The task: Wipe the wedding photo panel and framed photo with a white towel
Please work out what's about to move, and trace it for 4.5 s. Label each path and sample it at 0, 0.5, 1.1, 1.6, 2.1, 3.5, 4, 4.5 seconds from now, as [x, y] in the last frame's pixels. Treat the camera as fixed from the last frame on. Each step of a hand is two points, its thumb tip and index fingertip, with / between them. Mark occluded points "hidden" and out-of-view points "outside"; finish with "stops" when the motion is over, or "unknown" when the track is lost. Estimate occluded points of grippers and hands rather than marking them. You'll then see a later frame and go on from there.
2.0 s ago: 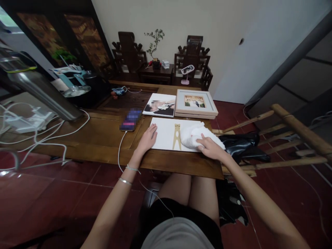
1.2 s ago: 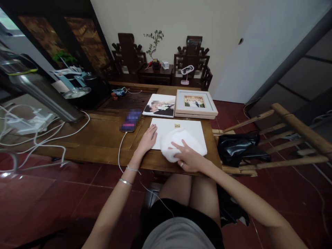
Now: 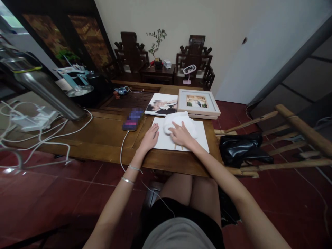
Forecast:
white towel: [180, 124] [178, 144] [175, 125] [176, 136] [167, 119] [197, 123] [203, 141] [195, 128]
right hand: [172, 135]/[168, 131] [168, 159]/[164, 155] [162, 135]/[161, 131] [169, 146]/[166, 146] [160, 120]/[158, 120] [197, 124]/[193, 126] [204, 147]/[202, 151] [196, 130]/[192, 132]

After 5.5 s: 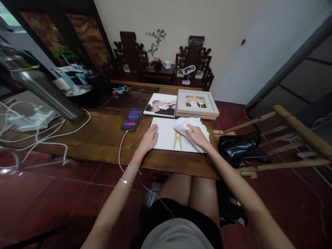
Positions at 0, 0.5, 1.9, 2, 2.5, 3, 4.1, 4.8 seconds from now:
white towel: [192, 130] [186, 139] [173, 127] [167, 131] [170, 127] [174, 119] [198, 128] [195, 128]
left hand: [158, 133]/[160, 127] [158, 133]/[160, 127] [153, 126]/[156, 123] [149, 124]/[154, 122] [158, 132]/[160, 126] stops
right hand: [188, 131]/[185, 134] [180, 150]/[177, 150] [162, 136]/[160, 134] [159, 143]/[157, 142] [165, 122]/[163, 124] [170, 115]/[170, 116] [191, 138]/[186, 135] [187, 133]/[183, 129]

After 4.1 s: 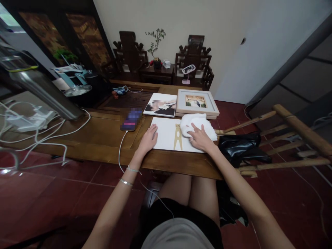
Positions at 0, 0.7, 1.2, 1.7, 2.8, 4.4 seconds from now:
white towel: [198, 128] [195, 127] [181, 141] [178, 126] [183, 124] [203, 142]
left hand: [158, 133]/[160, 127] [157, 133]/[159, 127] [158, 133]/[159, 128] [156, 130]/[158, 126] [158, 134]/[160, 128] [144, 124]/[147, 123]
right hand: [191, 138]/[187, 134] [187, 133]/[183, 129] [178, 157]/[170, 155] [167, 136]/[164, 132] [182, 119]/[179, 122] [205, 151]/[204, 156]

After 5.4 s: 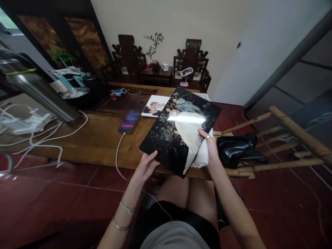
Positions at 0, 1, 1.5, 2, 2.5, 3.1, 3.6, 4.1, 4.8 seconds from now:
dark wedding photo panel with white back: [182, 130] [156, 143] [145, 148] [143, 140] [148, 117] [159, 103] [159, 107] [155, 110] [157, 111]
white wedding photo panel: [155, 106] [155, 106] [158, 105] [155, 100] [155, 82] [160, 82] [157, 90] [155, 99] [158, 102]
right hand: [199, 129]/[198, 126] [175, 122]/[173, 123] [160, 118]/[161, 111] [162, 104]/[158, 101] [171, 92]/[166, 89] [176, 92]/[172, 88] [170, 97]/[166, 95] [163, 105]/[159, 102] [164, 113]/[161, 109]

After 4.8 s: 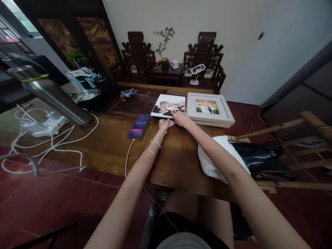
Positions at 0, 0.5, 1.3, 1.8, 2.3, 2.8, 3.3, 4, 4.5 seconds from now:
white towel: [220, 158] [220, 158] [220, 158] [220, 158] [226, 160] [253, 149] [230, 141] [221, 144] [188, 125]
framed wedding photo with golden background: [207, 107] [207, 107] [210, 106] [222, 93] [177, 127] [180, 159] [197, 157] [194, 153] [194, 153]
left hand: [171, 117]/[171, 118] [172, 119]/[172, 119] [192, 108]/[190, 106] [192, 94]/[190, 97] [143, 135]/[149, 130] [152, 160]/[152, 155] [173, 154]/[166, 156] [173, 153]/[182, 145] [171, 150]/[180, 143]
right hand: [175, 118]/[172, 113] [215, 105]/[213, 103] [225, 114]/[228, 116] [249, 105]/[245, 108] [211, 184]/[208, 176] [262, 148]/[260, 146] [239, 163]/[239, 166] [228, 165]/[215, 154] [183, 138]/[179, 136]

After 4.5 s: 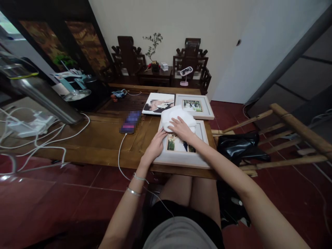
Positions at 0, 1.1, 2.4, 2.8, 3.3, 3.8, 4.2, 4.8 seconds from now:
white towel: [177, 119] [209, 134] [210, 121] [202, 134] [199, 145] [199, 130] [196, 150] [197, 130]
right hand: [172, 129]/[168, 128] [208, 143]/[199, 137] [207, 131]/[197, 125] [195, 145]/[188, 140] [197, 160]/[187, 151] [196, 143]/[187, 137] [198, 166]/[184, 159] [193, 143]/[184, 138]

